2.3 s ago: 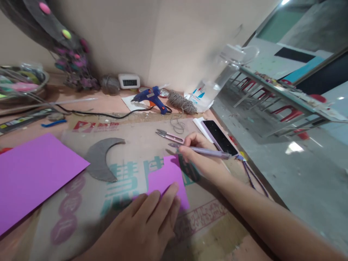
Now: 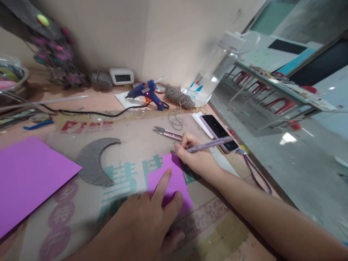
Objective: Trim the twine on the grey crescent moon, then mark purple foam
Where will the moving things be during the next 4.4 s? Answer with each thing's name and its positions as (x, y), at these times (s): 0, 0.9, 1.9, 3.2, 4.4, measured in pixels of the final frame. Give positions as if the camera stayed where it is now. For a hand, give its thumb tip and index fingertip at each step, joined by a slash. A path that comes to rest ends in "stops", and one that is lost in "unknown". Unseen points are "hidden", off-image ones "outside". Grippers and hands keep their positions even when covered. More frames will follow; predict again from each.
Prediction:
translucent purple pen: (204, 146) (205, 150) (192, 179) (180, 172) (180, 168)
notched purple foam scrap: (170, 190) (162, 196) (163, 184) (163, 179) (162, 177)
small grey oval piece: hidden hidden (172, 161) (165, 153) hidden
right hand: (173, 145)/(184, 151) (175, 136)/(172, 141) (173, 163)/(171, 160) (168, 158)/(165, 156) (167, 153)/(166, 152)

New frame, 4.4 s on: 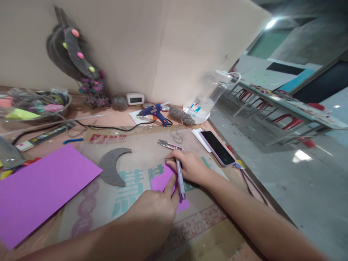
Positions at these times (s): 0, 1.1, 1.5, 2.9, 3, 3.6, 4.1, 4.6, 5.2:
translucent purple pen: (180, 178) (179, 174) (180, 178) (190, 167) (190, 167) (189, 165) (191, 173) (186, 165) (203, 157)
notched purple foam scrap: (165, 185) (166, 183) (166, 185) (170, 188) (175, 193) (182, 213) (191, 218) (171, 203) (171, 194)
small grey oval piece: hidden hidden hidden hidden hidden hidden (161, 158) (149, 153) (142, 153)
left hand: (164, 208)/(177, 190) (170, 210)/(178, 194) (171, 208)/(177, 193) (176, 202)/(179, 189) (176, 196)/(173, 187) (198, 257)/(198, 232) (169, 173)/(169, 159) (152, 158)/(152, 155) (160, 208)/(175, 197)
right hand: (170, 164)/(169, 163) (170, 163)/(170, 164) (173, 164)/(173, 164) (176, 155)/(175, 157) (173, 157)/(175, 159) (174, 157)/(176, 160) (173, 165)/(175, 164) (175, 153)/(179, 154) (185, 147)/(169, 157)

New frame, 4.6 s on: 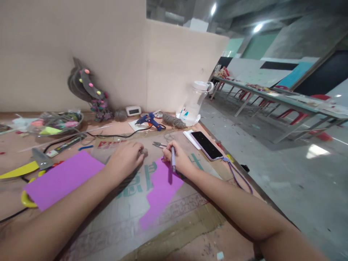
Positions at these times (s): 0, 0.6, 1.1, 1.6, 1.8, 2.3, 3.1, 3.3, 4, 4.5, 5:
translucent purple pen: (173, 158) (185, 150) (186, 150) (161, 165) (143, 158) (170, 169) (168, 173) (167, 167) (174, 152) (185, 151) (183, 153)
notched purple foam scrap: (162, 188) (165, 185) (165, 185) (164, 189) (165, 188) (163, 187) (161, 186) (162, 184) (164, 185) (164, 182) (162, 186)
small grey oval piece: (145, 152) (139, 153) (139, 153) (139, 153) (137, 152) (160, 162) (156, 166) (157, 159) (159, 151) (160, 145) (161, 146)
left hand: (146, 154)/(146, 153) (154, 194)/(167, 185) (158, 202)/(168, 185) (163, 194)/(165, 179) (163, 193)/(165, 178) (160, 193)/(166, 180) (155, 194)/(165, 178) (157, 193)/(166, 178) (162, 190)/(165, 178) (161, 191)/(165, 178) (161, 177)/(162, 177)
right hand: (163, 149)/(168, 150) (170, 144)/(159, 153) (171, 144)/(164, 149) (148, 156)/(146, 152) (134, 153)/(136, 152) (158, 161)/(158, 161) (157, 165)/(157, 168) (159, 163)/(158, 166) (169, 143)/(158, 152) (169, 143)/(165, 148) (165, 151)/(169, 164)

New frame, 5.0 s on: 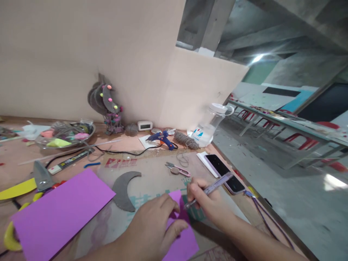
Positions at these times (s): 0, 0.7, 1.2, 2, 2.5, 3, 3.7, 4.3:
translucent purple pen: (209, 189) (200, 191) (199, 200) (199, 202) (202, 199) (203, 198) (204, 182) (194, 187)
notched purple foam scrap: (181, 232) (180, 232) (181, 226) (181, 226) (181, 226) (181, 226) (179, 224) (177, 222)
left hand: (179, 218)/(180, 217) (184, 230)/(186, 227) (186, 229)/(189, 233) (186, 228)/(187, 235) (188, 229)/(190, 232) (192, 227)/(189, 228) unknown
right hand: (187, 184)/(190, 201) (215, 160)/(208, 177) (210, 167)/(216, 186) (209, 167)/(215, 187) (210, 164)/(212, 185) (212, 167)/(216, 186) (211, 158)/(198, 170) (179, 180)/(177, 183)

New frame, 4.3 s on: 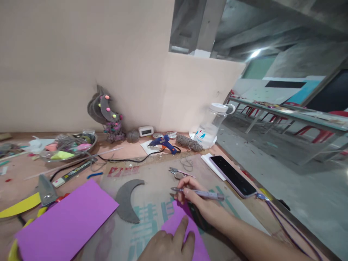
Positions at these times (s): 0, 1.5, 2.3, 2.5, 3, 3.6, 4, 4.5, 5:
left hand: (182, 240)/(188, 231) (184, 260)/(189, 230) stops
right hand: (183, 186)/(181, 189) (177, 192)/(187, 198) (176, 196)/(187, 200) (178, 195)/(188, 200) (179, 190)/(189, 194) (178, 191)/(187, 196) (178, 191)/(188, 196) (178, 191)/(188, 195) (181, 190)/(190, 195)

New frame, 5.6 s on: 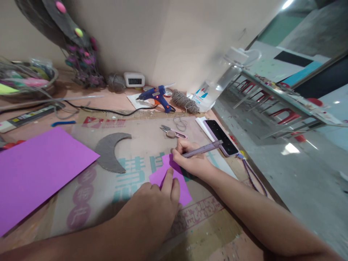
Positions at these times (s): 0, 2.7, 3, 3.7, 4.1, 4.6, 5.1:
translucent purple pen: (199, 150) (202, 149) (209, 147) (210, 144) (210, 142) (196, 153) (195, 152)
notched purple foam scrap: (170, 183) hidden (172, 176) (172, 175) (171, 171) (170, 174) (170, 174)
right hand: (173, 151)/(183, 156) (176, 143)/(177, 148) (183, 138)/(183, 146) (183, 135)/(186, 140) (187, 132)/(190, 135) (168, 149)/(178, 154) (170, 148)/(178, 153)

